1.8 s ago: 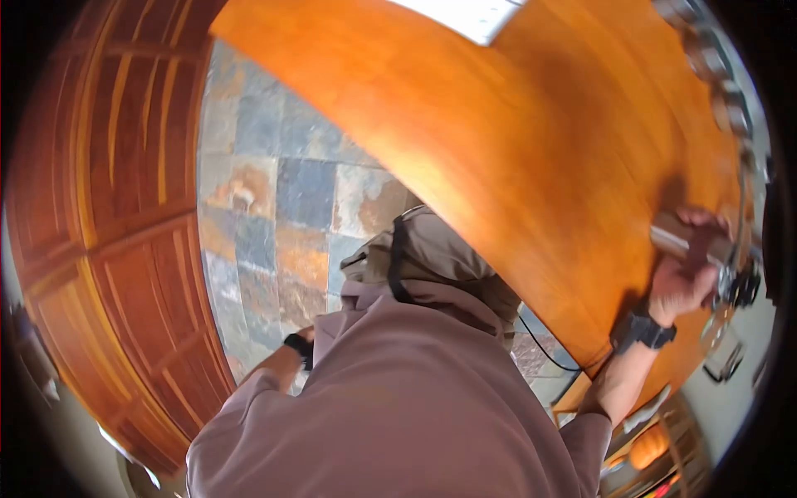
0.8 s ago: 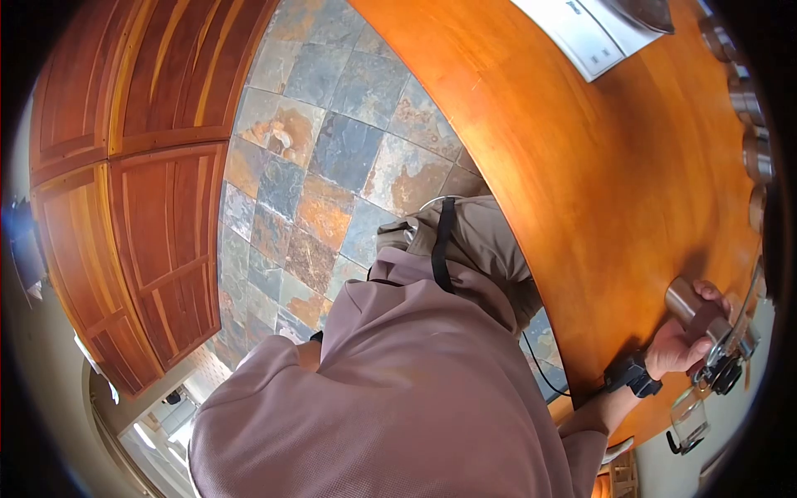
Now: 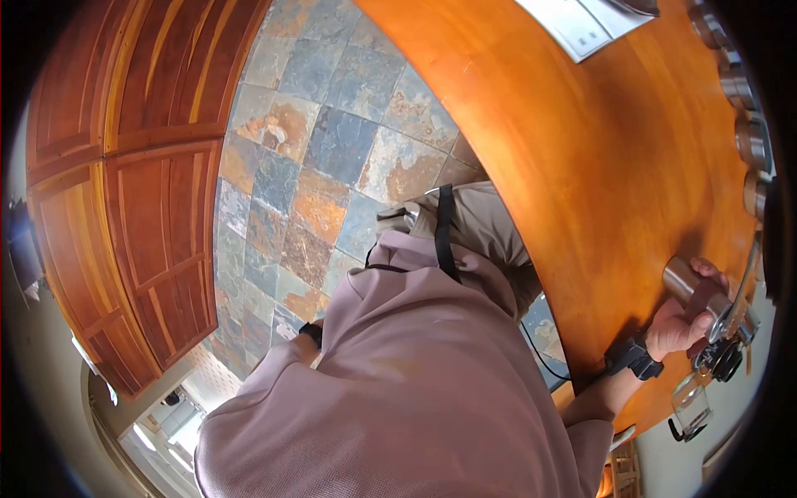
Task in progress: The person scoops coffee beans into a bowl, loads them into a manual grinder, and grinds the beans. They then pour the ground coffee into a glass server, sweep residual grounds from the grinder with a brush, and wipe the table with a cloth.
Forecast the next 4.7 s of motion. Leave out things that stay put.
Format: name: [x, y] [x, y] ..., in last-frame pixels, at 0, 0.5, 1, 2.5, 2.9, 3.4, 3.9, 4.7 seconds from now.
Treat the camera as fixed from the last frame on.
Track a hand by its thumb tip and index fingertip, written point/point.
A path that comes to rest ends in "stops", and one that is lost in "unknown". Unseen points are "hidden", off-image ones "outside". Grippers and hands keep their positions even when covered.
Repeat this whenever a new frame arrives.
left hand: [343, 325]/[350, 320] [354, 301]/[362, 297] [357, 314]/[365, 312] [350, 285]/[362, 295] [370, 321]/[376, 311] [358, 307]/[360, 281] [362, 316]/[371, 293] [353, 309]/[375, 303]

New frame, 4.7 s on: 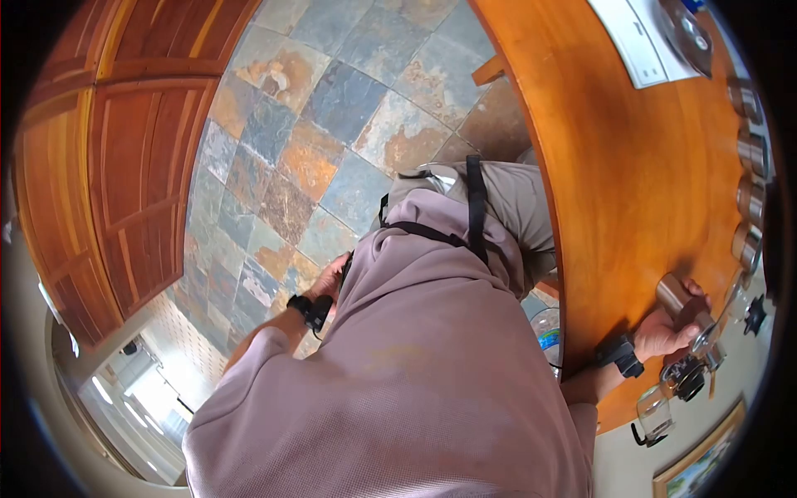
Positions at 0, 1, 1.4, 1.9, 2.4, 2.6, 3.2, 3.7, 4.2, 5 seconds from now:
left hand: [348, 269]/[371, 265] [351, 311]/[365, 311] [360, 300]/[370, 301] [347, 301]/[353, 304] [342, 329]/[346, 329] [339, 336]/[343, 336] [328, 347]/[331, 345] [324, 353]/[326, 350] [322, 357]/[324, 354] [312, 355]/[312, 351]

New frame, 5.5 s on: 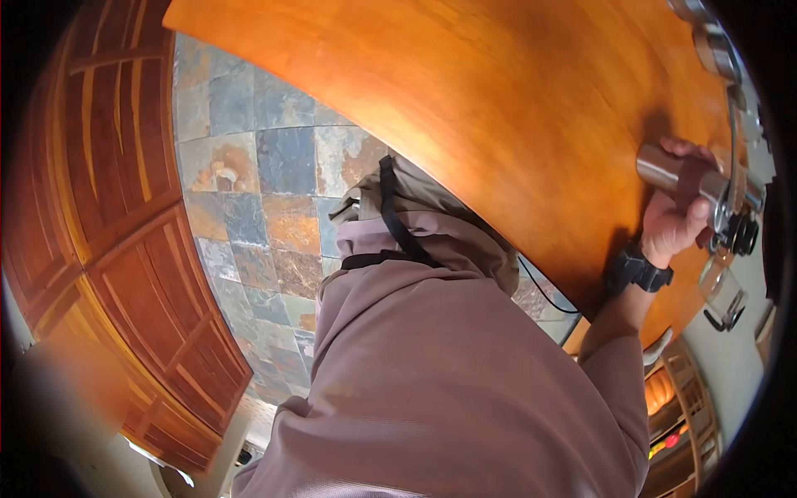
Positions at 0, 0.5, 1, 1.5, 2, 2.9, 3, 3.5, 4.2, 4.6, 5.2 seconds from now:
steel manual coffee grinder: [686, 178] [687, 182] [686, 182] [686, 182] [684, 182] [692, 185] [695, 192] [694, 189] [691, 188] [716, 208] [663, 197]
left hand: [348, 352]/[347, 348] [329, 342]/[328, 338] [322, 335]/[321, 331] [314, 334]/[313, 329] [310, 349]/[307, 344] [298, 288]/[297, 283] [287, 252]/[285, 252] [711, 98]/[682, 67] [741, 182]/[738, 173] [660, 281]/[671, 269] [706, 102]/[682, 60]
right hand: [700, 206]/[698, 143] [695, 205]/[696, 144] [694, 203]/[694, 144] [693, 202]/[693, 141] [694, 203]/[692, 141] [690, 205]/[693, 145] [688, 202]/[695, 147] [672, 190]/[691, 149] [673, 182]/[691, 169] [690, 189]/[702, 182] [662, 204]/[682, 194]

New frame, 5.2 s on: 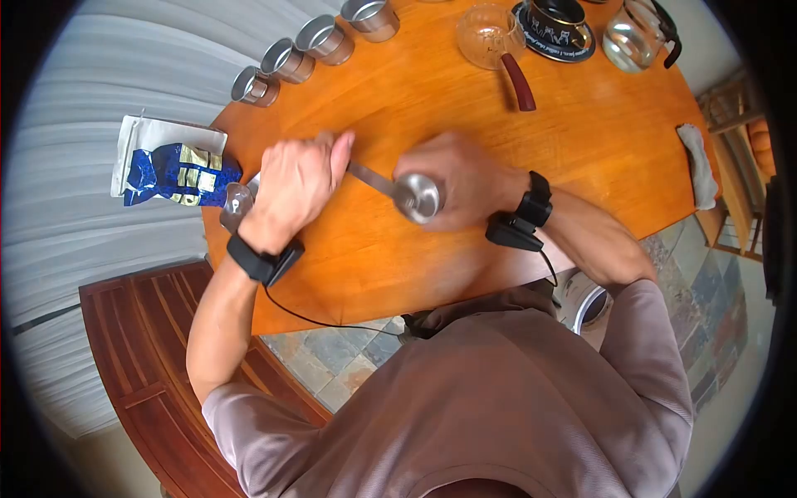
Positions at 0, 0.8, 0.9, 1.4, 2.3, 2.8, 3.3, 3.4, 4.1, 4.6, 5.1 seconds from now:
steel manual coffee grinder: [418, 197] [424, 183] [424, 177] [407, 230] [420, 160] [435, 204] [424, 160] [432, 147] [425, 135] [399, 145] [400, 143]
left hand: [346, 139]/[323, 158] [523, 252]/[481, 269] [481, 267]/[442, 284] [349, 133]/[330, 157] [349, 172]/[330, 190] [493, 90]/[463, 97] [518, 194]/[482, 205] [438, 209]/[411, 223] [342, 128]/[361, 120] [408, 166]/[383, 118] [428, 169]/[390, 120]
right hand: [413, 207]/[409, 184] [418, 221]/[420, 200] [419, 218]/[417, 194] [409, 243]/[411, 222] [410, 198]/[409, 172] [420, 237]/[404, 208] [414, 189]/[417, 174] [413, 178]/[417, 163] [397, 168]/[406, 134] [397, 183]/[388, 131] [408, 153]/[390, 132]

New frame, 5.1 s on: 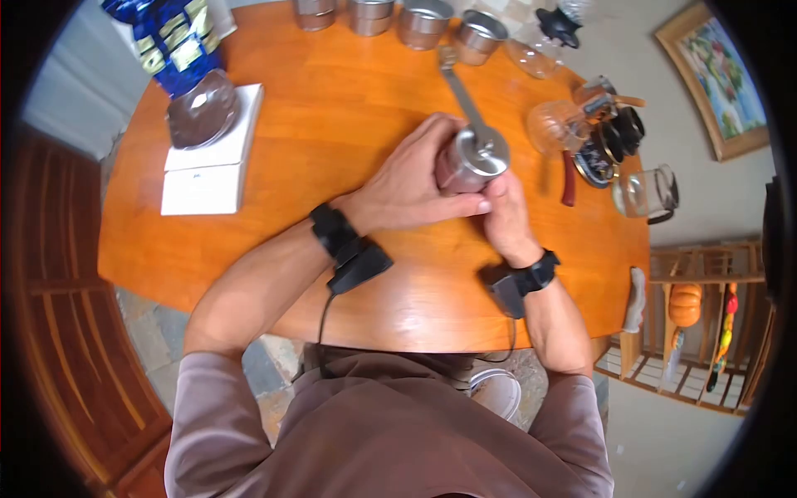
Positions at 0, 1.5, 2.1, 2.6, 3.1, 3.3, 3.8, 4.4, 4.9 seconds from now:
steel manual coffee grinder: [471, 162] [447, 158] [440, 155] [455, 156] [470, 161] [472, 160] [474, 157] [476, 155] [462, 165]
left hand: [480, 203]/[470, 134] [468, 209]/[465, 170] [461, 191]/[456, 151] [472, 204]/[467, 176] [472, 212]/[457, 159] [475, 221]/[454, 180] [479, 217]/[457, 182] [483, 216]/[452, 192] [482, 201]/[469, 178]
right hand: [502, 180]/[453, 145] [471, 152]/[460, 158] [469, 153]/[462, 160] [473, 157]/[461, 158] [508, 139]/[495, 145] [607, 153]/[593, 158] [276, 375]/[257, 366] [277, 360]/[273, 358] [471, 308]/[462, 298]

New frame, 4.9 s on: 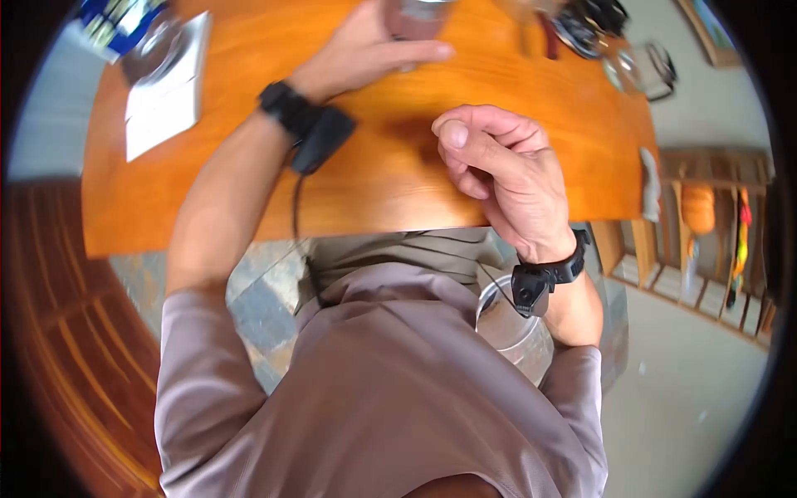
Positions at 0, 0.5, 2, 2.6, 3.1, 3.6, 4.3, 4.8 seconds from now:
steel manual coffee grinder: [417, 17] [392, 15] [392, 19] [398, 17] [402, 16] [407, 16] outside [432, 31]
left hand: [447, 46]/[431, 33] [421, 48]/[417, 17] [422, 45]/[417, 14] unknown
right hand: [450, 137]/[436, 130] [638, 180]/[626, 170] [337, 383]/[304, 326] unknown

